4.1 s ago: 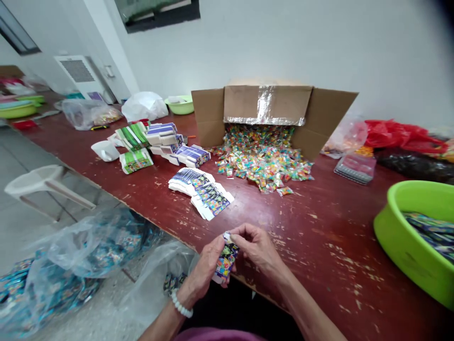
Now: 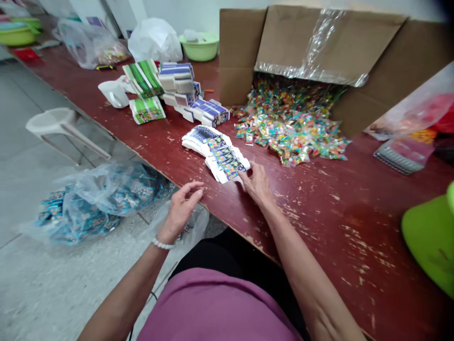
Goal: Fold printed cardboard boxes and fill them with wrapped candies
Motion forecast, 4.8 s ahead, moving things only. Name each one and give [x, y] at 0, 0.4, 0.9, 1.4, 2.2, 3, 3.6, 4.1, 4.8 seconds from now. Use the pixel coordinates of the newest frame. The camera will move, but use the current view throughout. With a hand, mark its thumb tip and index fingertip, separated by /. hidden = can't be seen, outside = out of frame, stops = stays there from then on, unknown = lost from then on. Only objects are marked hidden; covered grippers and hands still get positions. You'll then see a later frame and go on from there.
dark printed candy box: [234, 170] [231, 168] [236, 212] [236, 210] [242, 220] [242, 217] [241, 216] [246, 205] [240, 207]
left hand: [203, 189]/[203, 182] [223, 180]/[219, 164] [243, 212]/[252, 223] [252, 216]/[248, 214] [245, 206]/[242, 198] [239, 193]/[249, 219] [242, 193]/[252, 214] [248, 195]/[247, 189] [239, 203]/[227, 196]
right hand: [240, 172]/[248, 164] [241, 166]/[251, 164] [251, 186]/[250, 187] [246, 201]/[242, 201] [250, 202]/[250, 194] [247, 193]/[246, 199] [247, 196]/[247, 199] [277, 174]/[273, 168] [299, 173]/[298, 176]

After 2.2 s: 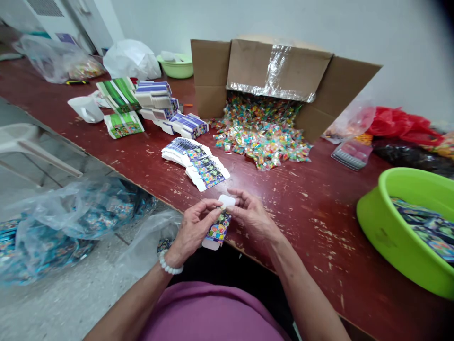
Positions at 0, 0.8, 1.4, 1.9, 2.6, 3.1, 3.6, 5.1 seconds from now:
dark printed candy box: [219, 225] [219, 222] [219, 221] [224, 210] [219, 212] [233, 229] [223, 229] [215, 228]
clear packet of colorful candies: hidden hidden hidden hidden [268, 182] [241, 215] hidden hidden
left hand: [222, 211]/[220, 205] [216, 200]/[228, 224] [219, 199]/[231, 219] [226, 201]/[226, 196] [218, 209]/[207, 204] [242, 233]/[243, 222] [223, 205]/[235, 219] [220, 208]/[230, 203]
right hand: [226, 207]/[227, 200] [223, 199]/[224, 205] [224, 203]/[225, 205] [252, 180]/[248, 174] [269, 177]/[271, 180] [243, 210]/[240, 212] [240, 208]/[237, 203] [216, 227]/[214, 216]

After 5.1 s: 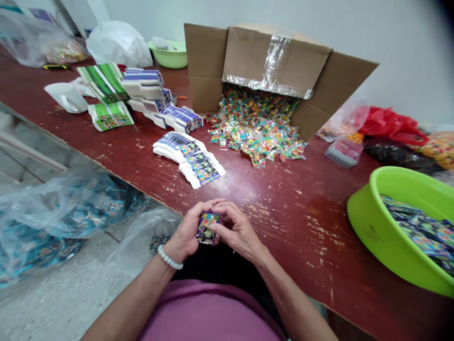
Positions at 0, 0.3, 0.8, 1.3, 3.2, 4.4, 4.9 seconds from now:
dark printed candy box: [209, 228] [163, 222] hidden hidden hidden hidden hidden
dark printed candy box: [207, 175] [207, 175] [205, 173] [216, 228] stops
left hand: [214, 207]/[225, 201] [165, 206]/[172, 202] [164, 204]/[163, 192] [221, 227]/[237, 233] [214, 208]/[226, 212] [220, 208]/[230, 215] [220, 205]/[229, 218]
right hand: [210, 227]/[209, 215] [221, 182]/[223, 177] [217, 171]/[223, 172] [227, 199]/[228, 199] [224, 208]/[223, 215] [223, 209]/[222, 214] [221, 210]/[219, 212]

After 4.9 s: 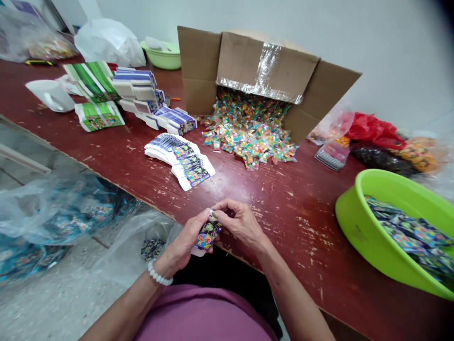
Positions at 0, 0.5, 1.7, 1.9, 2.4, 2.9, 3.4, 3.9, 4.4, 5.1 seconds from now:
dark printed candy box: [208, 234] [207, 232] [210, 220] [211, 218] [206, 220] [219, 233] [212, 238] [212, 240] [209, 237] [195, 235]
clear packet of colorful candies: hidden hidden hidden hidden [255, 179] [230, 217] hidden hidden hidden hidden
left hand: [212, 209]/[221, 221] [212, 205]/[223, 217] [216, 203]/[217, 197] [218, 207]/[213, 202] [206, 213]/[201, 208] [223, 241]/[224, 224] [220, 224]/[229, 219] [217, 209]/[229, 222] [209, 205]/[229, 209] [197, 215]/[207, 208]
right hand: [214, 213]/[211, 216] [217, 208]/[215, 215] [225, 193]/[218, 190] [242, 163]/[250, 148] [261, 175]/[258, 177] [232, 211]/[232, 211] [227, 216]/[224, 215] [220, 221]/[218, 222] [215, 220]/[218, 224] [207, 234]/[206, 220]

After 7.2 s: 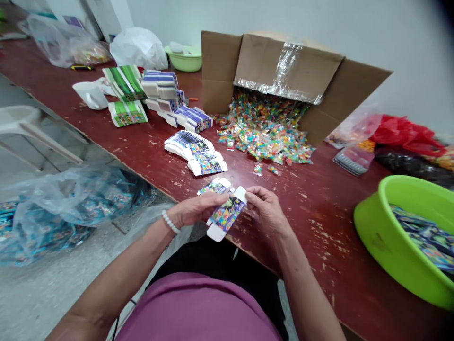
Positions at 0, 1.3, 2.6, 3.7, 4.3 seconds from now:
dark printed candy box: [227, 214] [234, 215] [226, 224] [221, 210] [232, 225]
clear packet of colorful candies: [258, 169] [258, 169] [258, 169] [244, 206] hidden
right hand: [246, 195]/[247, 195] [241, 203]/[242, 200] [234, 208]/[232, 210] [250, 203]/[247, 202] [243, 211]/[237, 208]

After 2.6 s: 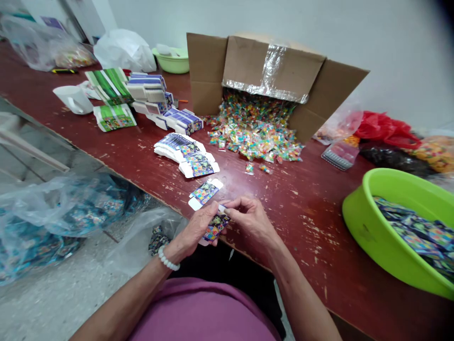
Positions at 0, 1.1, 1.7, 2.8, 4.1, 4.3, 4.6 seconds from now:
dark printed candy box: [216, 225] [212, 213] [221, 226] [219, 230] hidden hidden hidden
dark printed candy box: [205, 193] [205, 193] [205, 193] [205, 193] [203, 202] [201, 214] [210, 229]
clear packet of colorful candies: [250, 169] [235, 206] hidden hidden hidden hidden hidden
left hand: [220, 201]/[230, 206] [213, 210]/[205, 207] [229, 225]/[232, 217] [221, 204]/[234, 216] [182, 208]/[180, 194] [204, 215]/[212, 207] [222, 244]/[226, 239]
right hand: [224, 209]/[223, 211] [241, 203]/[238, 202] [234, 212]/[229, 208] [227, 215]/[225, 215] [215, 190]/[220, 185] [216, 196]/[218, 194] [221, 202]/[220, 197]

